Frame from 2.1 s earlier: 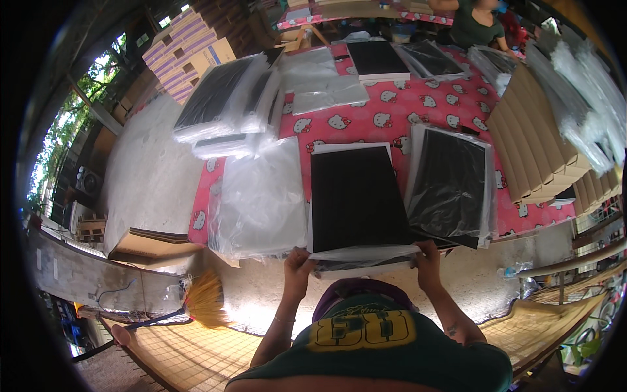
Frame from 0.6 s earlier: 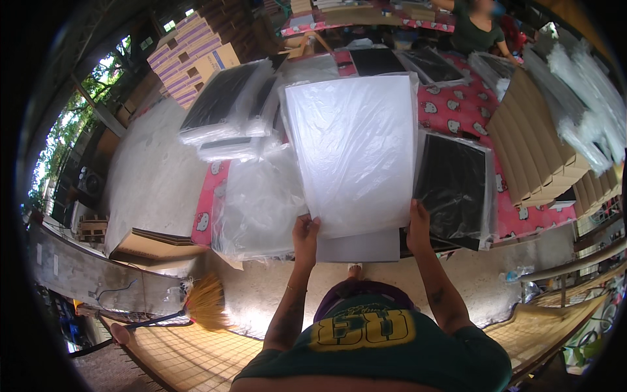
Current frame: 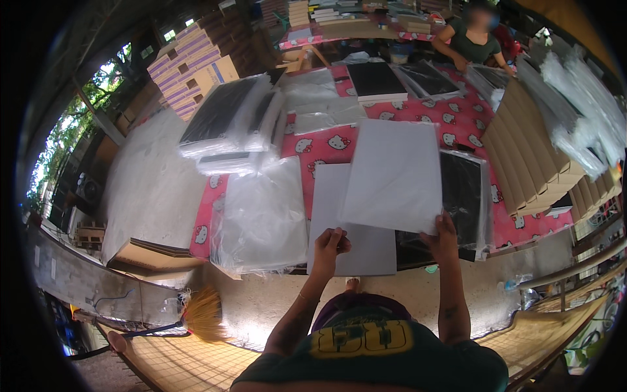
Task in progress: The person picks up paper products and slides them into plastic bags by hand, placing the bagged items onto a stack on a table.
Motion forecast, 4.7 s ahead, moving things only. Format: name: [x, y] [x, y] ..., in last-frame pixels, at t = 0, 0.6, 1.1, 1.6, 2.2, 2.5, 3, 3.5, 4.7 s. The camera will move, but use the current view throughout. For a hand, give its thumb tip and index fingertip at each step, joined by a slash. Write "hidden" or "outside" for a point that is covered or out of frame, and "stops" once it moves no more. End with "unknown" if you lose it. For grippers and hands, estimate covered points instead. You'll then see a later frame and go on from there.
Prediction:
black-and-white paper board: [395, 176] [445, 191] stops
clear plastic bag: [394, 174] [445, 189] stops
clear plastic bag: [262, 216] [262, 215] [353, 255] [359, 242] [350, 261] [358, 262] [372, 260] [384, 265] [392, 268]
left hand: [338, 230]/[343, 235] [276, 243]/[269, 234] [367, 242]/[362, 239] [352, 241]/[349, 240] [311, 228]/[319, 238] [319, 236]/[322, 249] [331, 251]/[330, 259] [326, 268]/[334, 266] [344, 280]/[346, 283]
right hand: [441, 215]/[438, 207] [480, 231]/[483, 227] [374, 243]/[363, 239] [376, 245]/[378, 239] [384, 267]/[386, 262] [392, 239]/[391, 238] [413, 231]/[403, 234] [424, 228]/[411, 226] [437, 227]/[434, 227]

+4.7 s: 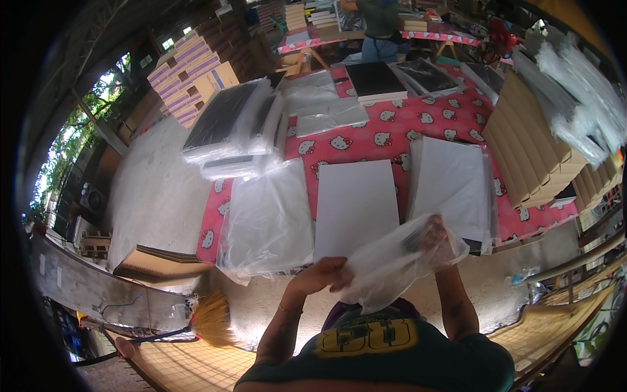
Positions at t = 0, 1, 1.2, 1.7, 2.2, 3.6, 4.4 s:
black-and-white paper board: [357, 214] [358, 214] [358, 214] [360, 222] [365, 223] [428, 166] [450, 195]
clear plastic bag: [398, 263] [361, 278] [358, 280] [362, 275] [367, 216] [427, 164] [450, 192]
left hand: [350, 278]/[353, 280] [318, 275]/[318, 264] [318, 278]/[314, 265] [312, 272]/[309, 269] [257, 232]/[258, 210] [354, 233]/[359, 238] [264, 241]/[262, 243]
right hand: [442, 222]/[438, 221] [403, 278]/[405, 261] [401, 282]/[404, 261] [412, 271]/[412, 263] [460, 213]/[449, 193] [469, 213]/[470, 207] [469, 244]/[483, 233]

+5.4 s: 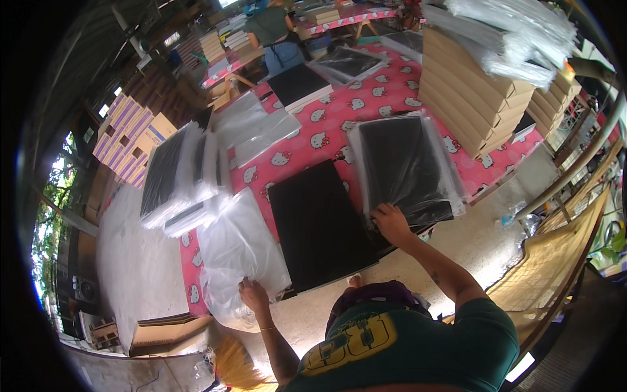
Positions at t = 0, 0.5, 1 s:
right hand: [377, 223]/[372, 212] [419, 222]/[435, 192] [431, 223]/[440, 205]

